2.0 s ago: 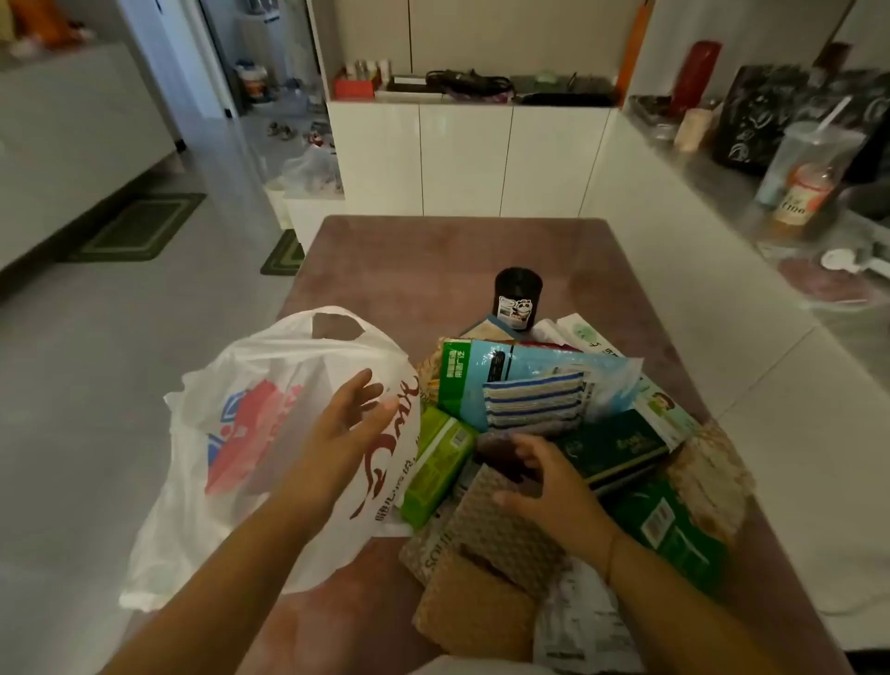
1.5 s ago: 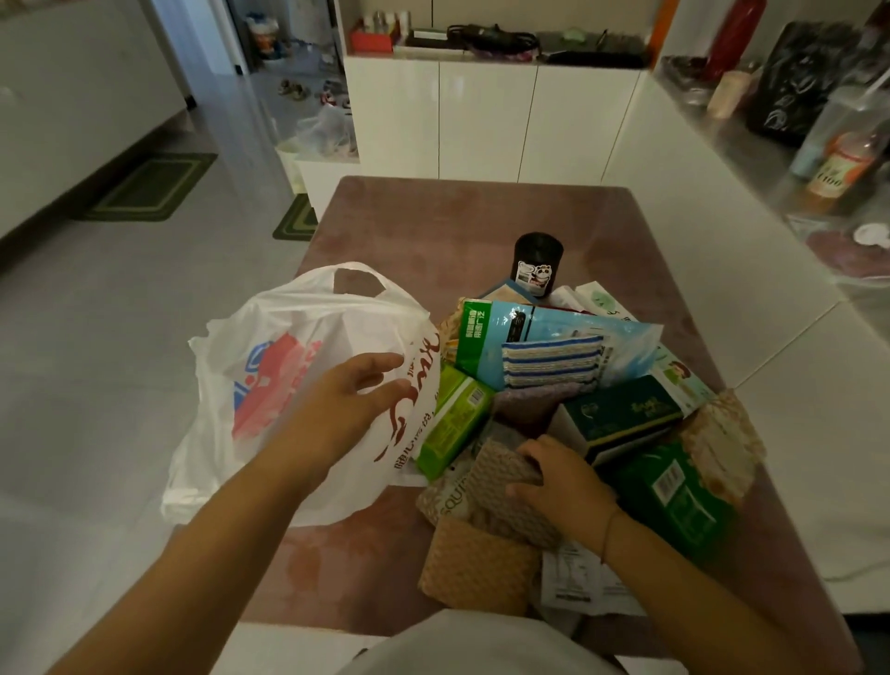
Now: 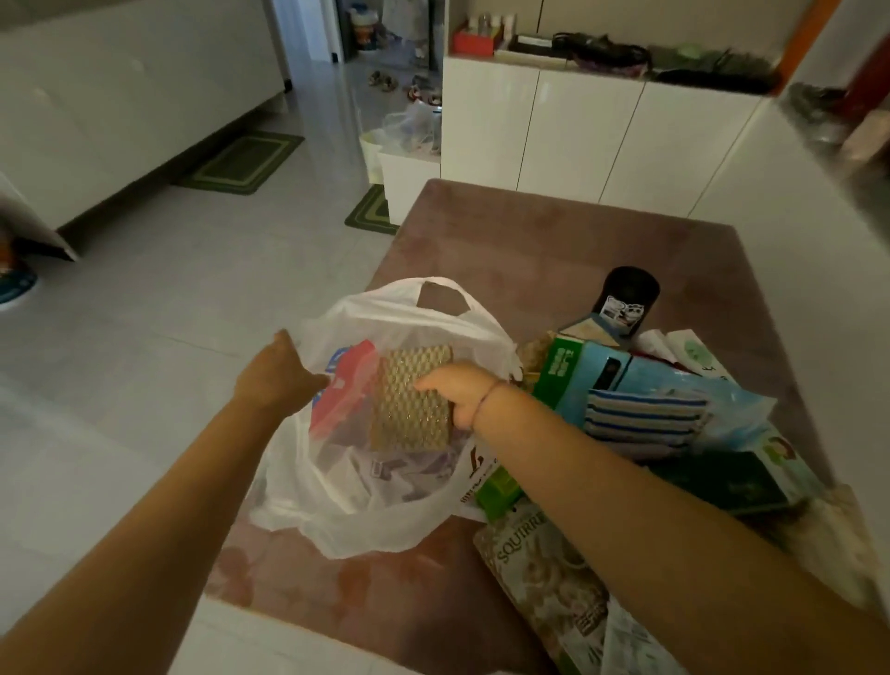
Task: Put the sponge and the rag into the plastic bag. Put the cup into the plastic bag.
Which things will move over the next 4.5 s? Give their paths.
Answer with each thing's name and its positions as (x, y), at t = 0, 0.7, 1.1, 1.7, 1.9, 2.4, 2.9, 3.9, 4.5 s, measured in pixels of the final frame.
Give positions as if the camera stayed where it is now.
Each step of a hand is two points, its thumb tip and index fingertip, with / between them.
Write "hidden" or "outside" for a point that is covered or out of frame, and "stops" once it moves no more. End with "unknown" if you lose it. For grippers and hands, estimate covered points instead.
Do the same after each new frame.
white plastic shopping bag: (382, 425) (400, 431) (407, 433) (408, 428) (393, 453) (410, 441) stops
mauve sponge and blue-striped rag: (642, 422) (642, 422) (616, 426) (593, 370) (453, 364) (378, 457) stops
gray cup: hidden (579, 505) (579, 505) (579, 505) (579, 505) (579, 505) (571, 493) (428, 342) (450, 346)
left hand: (339, 379)/(293, 342) (330, 368)/(327, 352) (340, 372)/(331, 355) (349, 364)/(340, 351) (342, 362)/(337, 350) (346, 365)/(342, 353) (355, 366)/(347, 352) stops
right hand: (410, 387)/(410, 383) (526, 363)/(515, 353) (612, 460)/(624, 397) (594, 379)/(623, 370) (458, 347)/(472, 335) (383, 428)/(408, 380) (548, 525)/(566, 456) (413, 358)/(448, 333) (455, 359)/(454, 334)

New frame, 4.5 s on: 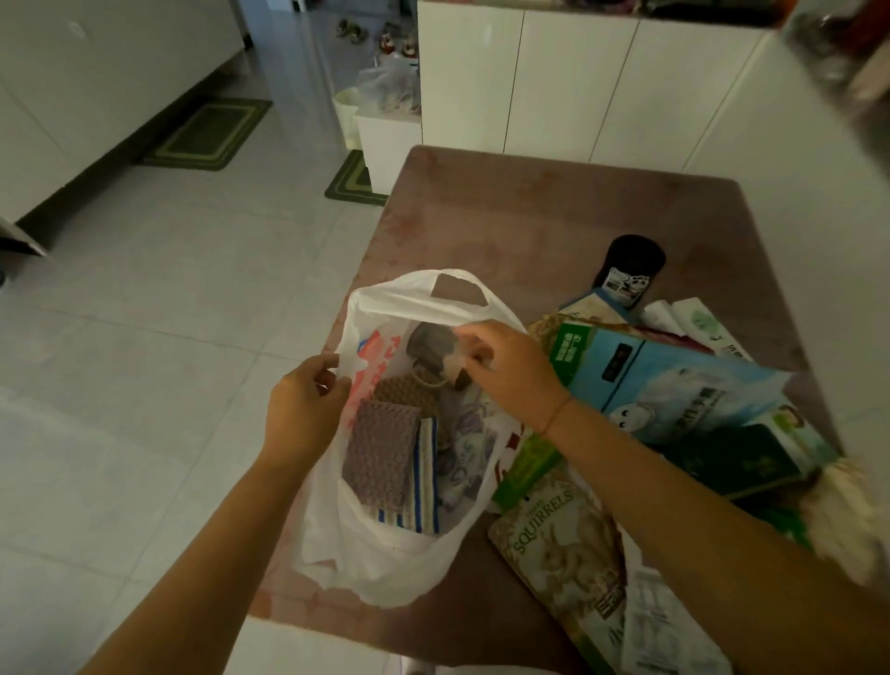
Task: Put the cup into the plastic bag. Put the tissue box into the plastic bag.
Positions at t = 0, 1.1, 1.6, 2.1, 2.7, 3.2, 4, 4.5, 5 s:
white plastic shopping bag: (410, 438) (384, 452) (396, 451) (390, 445) (398, 446) (400, 447) (394, 457) (385, 445) (388, 445)
blue disposable glove packet: (667, 390) (502, 416) (378, 418) (391, 451) stops
green and white glove packet: (567, 351) (567, 351) (567, 351) (627, 381) (616, 383) (616, 391) (408, 411) (374, 413) (374, 413)
yellow-striped rag and pink sponge: hidden hidden (604, 448) (604, 448) (604, 448) (604, 448) (604, 448) (604, 448) (578, 390)
left hand: (352, 370)/(340, 352) (358, 365)/(350, 350) (345, 361)/(345, 346) (343, 360)/(340, 347) (360, 368)/(353, 349) (364, 365)/(356, 349) (328, 354)/(338, 343) (333, 358)/(338, 348) (341, 362)/(342, 353)
right hand: (458, 355)/(455, 327) (512, 383)/(508, 376) (374, 393)/(390, 386) (601, 392)/(622, 361) (624, 385)/(645, 350) (630, 378)/(637, 370) (431, 374)/(433, 367) (510, 335)/(506, 333) (576, 398)/(572, 357)

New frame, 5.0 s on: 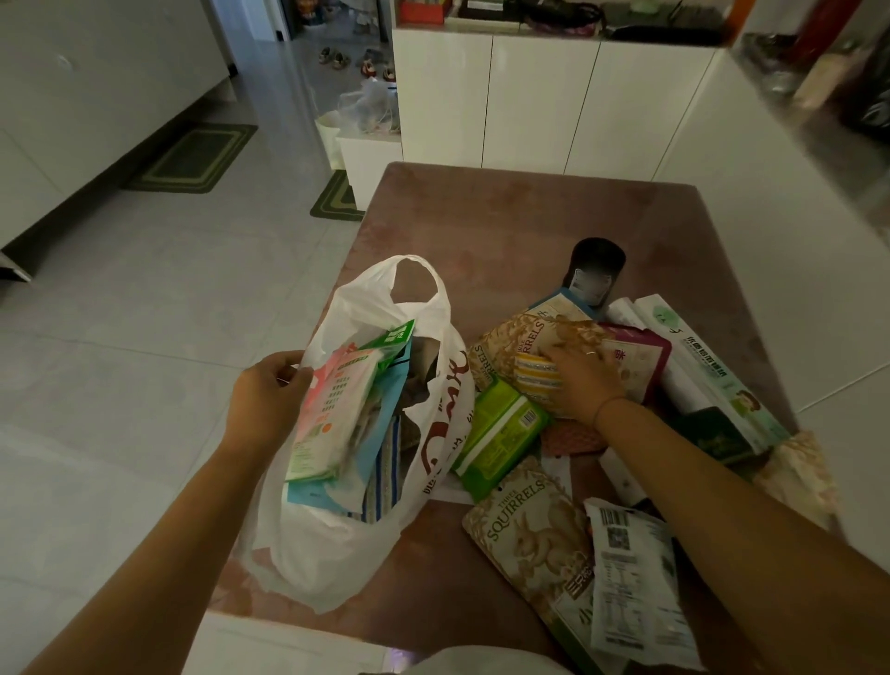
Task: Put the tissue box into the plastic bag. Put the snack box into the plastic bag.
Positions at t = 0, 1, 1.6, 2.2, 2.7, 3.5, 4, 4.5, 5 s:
white plastic shopping bag: (362, 438) (364, 441) (363, 438) (368, 441) (362, 424) (353, 434) (353, 435) (343, 442) (338, 431)
yellow-striped rag and pink sponge: (545, 383) (578, 429) (586, 433) (548, 344) (323, 477) (309, 482) stops
magenta and tan nut bag: (612, 353) (612, 353) (612, 353) (612, 353) (612, 353) (569, 389) (550, 337) (357, 371) (298, 440)
left hand: (313, 360)/(316, 353) (323, 370)/(324, 360) (320, 366)/(320, 355) (322, 353)/(330, 357) (274, 329)/(283, 359) (295, 332)/(309, 348) (298, 329)/(312, 332) (282, 318)/(292, 339) (243, 328)/(267, 325)
right hand: (545, 391)/(541, 353) (578, 428)/(559, 405) (578, 429)/(565, 407) (541, 326)/(527, 322) (311, 460)/(332, 428) (582, 403)/(586, 340) (561, 360)/(577, 331) (373, 349)/(386, 348) (330, 411)/(329, 420)

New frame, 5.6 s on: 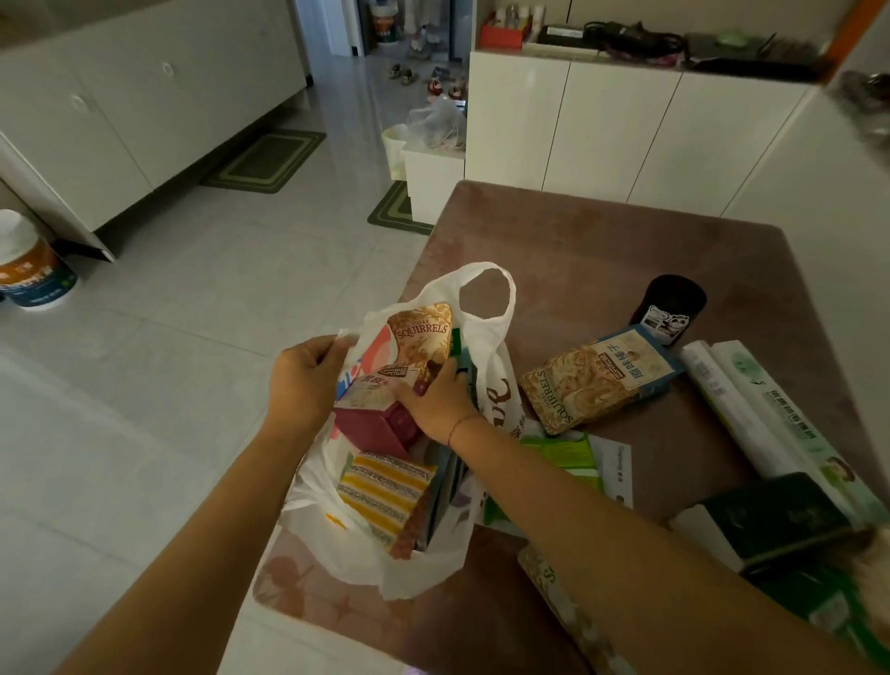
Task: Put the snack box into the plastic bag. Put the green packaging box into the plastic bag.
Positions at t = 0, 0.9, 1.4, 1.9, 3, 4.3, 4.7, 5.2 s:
white plastic shopping bag: (406, 438) (402, 432) (402, 430) (393, 436) (376, 449) (390, 449) (389, 445) (396, 446)
magenta and tan nut bag: (394, 383) (382, 398) stops
bright green wipes pack: (556, 466) (556, 466) (539, 478) (509, 388) (403, 415) (366, 493) (457, 537) (457, 537)
left hand: (353, 330)/(371, 343) (350, 348)/(363, 361) (347, 344)/(359, 349) (350, 344)/(363, 349) (309, 346)/(328, 346) (316, 334)/(334, 336) (326, 340)/(346, 341) (335, 342)/(355, 347)
right hand: (390, 383)/(444, 354) (515, 383)/(510, 367) (552, 502)/(556, 447) (508, 394)/(507, 365) (400, 404)/(405, 379) (365, 451)/(390, 434) (443, 450)/(443, 475) (429, 465)/(442, 489)

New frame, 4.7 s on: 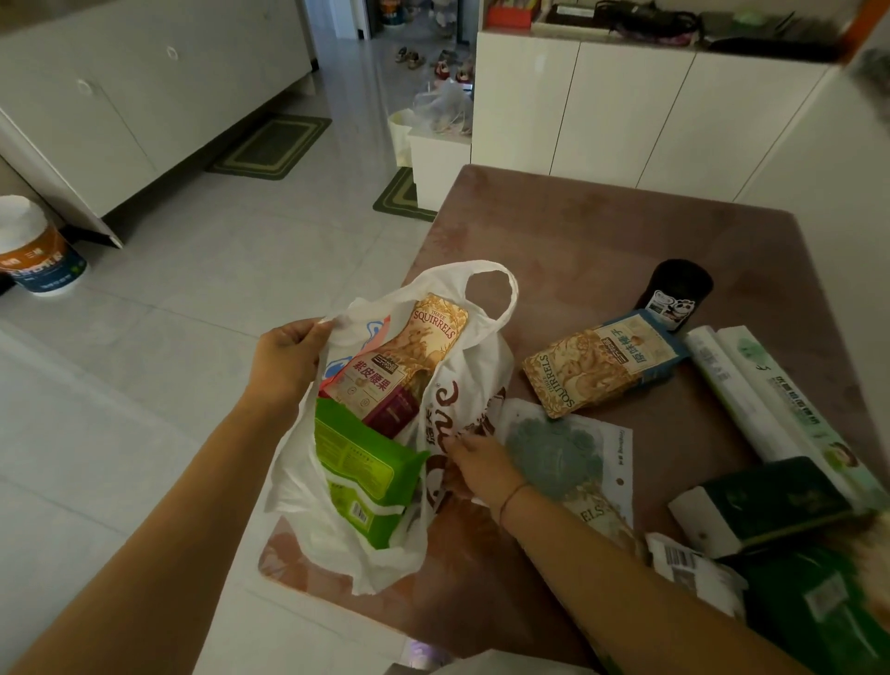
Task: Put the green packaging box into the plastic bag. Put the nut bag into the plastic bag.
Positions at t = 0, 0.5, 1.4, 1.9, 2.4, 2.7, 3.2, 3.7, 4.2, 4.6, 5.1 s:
white plastic shopping bag: (389, 425) (397, 426) (430, 444) (447, 446) (455, 446) (457, 445) (456, 449) (455, 441) (483, 392) (488, 394) (502, 392)
blue and tan nut bag: (602, 362) (602, 362) (602, 362) (609, 362) (620, 371) (612, 354) (445, 391) (466, 347) stops
white packet with green flower-shaped mat: (563, 457) (563, 457) (563, 457) (563, 457) (563, 457) (563, 457) (563, 457) (563, 457) (563, 457) (586, 453) (712, 292)
left hand: (328, 319)/(347, 321) (336, 322)/(356, 327) (347, 362)/(360, 380) (355, 348)/(372, 361) (377, 344)/(395, 351) (387, 343)/(405, 350) (388, 337)/(408, 346) (383, 330)/(404, 339) (397, 312)/(413, 317) (422, 314)/(438, 316) (439, 306)/(456, 314)
right hand: (443, 431)/(443, 455) (429, 446)/(442, 469) (542, 425)/(541, 454) (599, 361)/(605, 379) (635, 371)/(635, 365) (628, 343)/(619, 331) (458, 371)/(456, 362) (514, 381)/(535, 386) (587, 313)/(578, 334) (596, 434)/(624, 436) (744, 284)/(747, 290)

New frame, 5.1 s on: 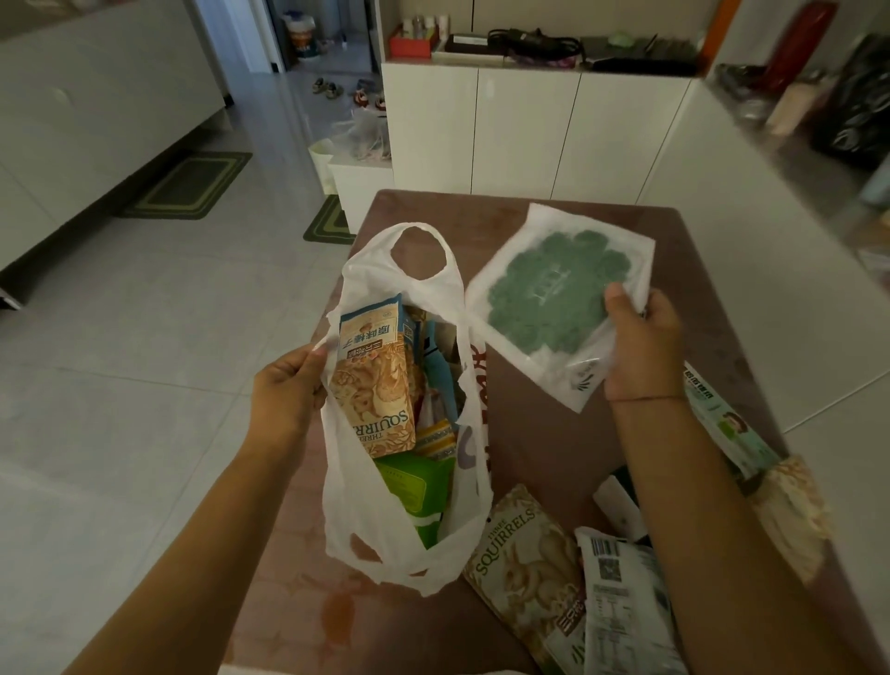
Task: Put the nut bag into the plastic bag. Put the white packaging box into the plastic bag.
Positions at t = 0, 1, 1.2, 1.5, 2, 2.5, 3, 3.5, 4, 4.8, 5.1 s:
white plastic shopping bag: (406, 415) (402, 406) (405, 407) (409, 409) (399, 389) (394, 401) (396, 405) (396, 440) (407, 392) stops
white packet with green flower-shaped mat: (559, 298) (406, 357) (435, 367) (435, 372) (435, 372) (435, 372) (435, 372) hidden hidden hidden hidden
dark green and white tissue pack: (620, 501) (620, 501) (620, 501) (620, 501) (620, 501) (642, 493) (622, 449) (387, 339) (440, 361) (459, 353) (467, 358)
left hand: (331, 338)/(350, 344) (319, 345)/(335, 344) (322, 343)/(339, 344) (320, 343)/(336, 346) (294, 316)/(309, 319) (307, 330)/(318, 334) (318, 333)/(331, 333) (312, 328)/(328, 331) (312, 328)/(325, 329) (477, 396)/(475, 330) (478, 381)/(467, 316)
right hand: (604, 284)/(605, 290) (401, 428)/(393, 383) (443, 431)/(426, 391) (465, 390)/(495, 337) (502, 336)/(485, 331) (647, 488)/(619, 402) (615, 482)/(610, 409) (392, 285)/(382, 314) (474, 324)/(502, 293) (518, 291)/(518, 321) (533, 301)/(526, 322)

